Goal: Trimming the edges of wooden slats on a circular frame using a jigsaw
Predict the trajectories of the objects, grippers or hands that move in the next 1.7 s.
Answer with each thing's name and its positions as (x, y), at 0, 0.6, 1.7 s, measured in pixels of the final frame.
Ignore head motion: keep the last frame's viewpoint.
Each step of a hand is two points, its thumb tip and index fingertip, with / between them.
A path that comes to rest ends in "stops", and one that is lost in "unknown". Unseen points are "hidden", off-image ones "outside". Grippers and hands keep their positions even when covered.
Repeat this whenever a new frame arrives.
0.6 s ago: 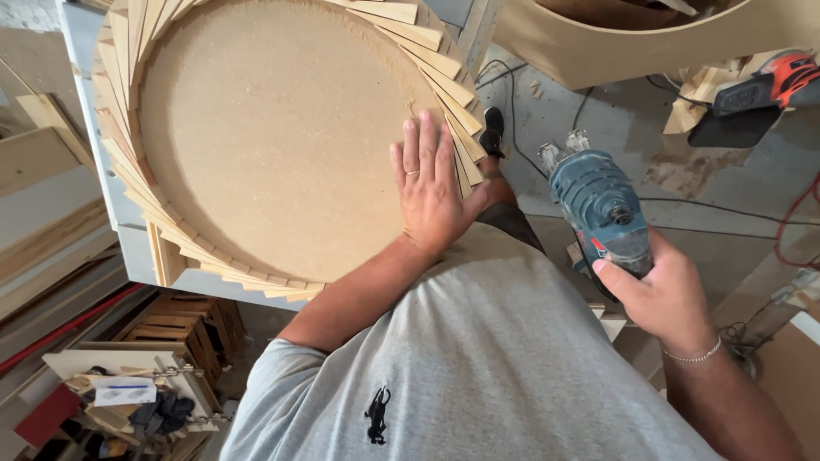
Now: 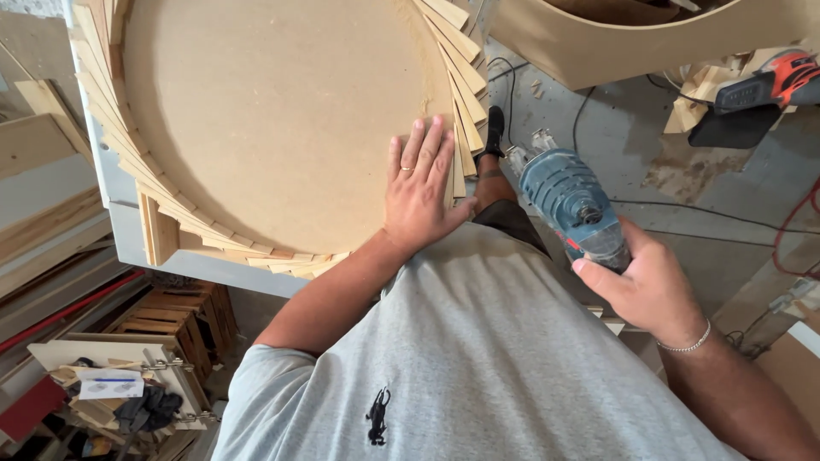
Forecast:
round wooden frame with slats: (278, 90) (276, 89) (360, 263)
blue jigsaw: (571, 205) (548, 207) hidden
left hand: (474, 198)/(452, 134) (482, 200)/(451, 144) (439, 318)/(430, 307)
right hand: (581, 262)/(583, 242) (551, 264)/(562, 244) unknown

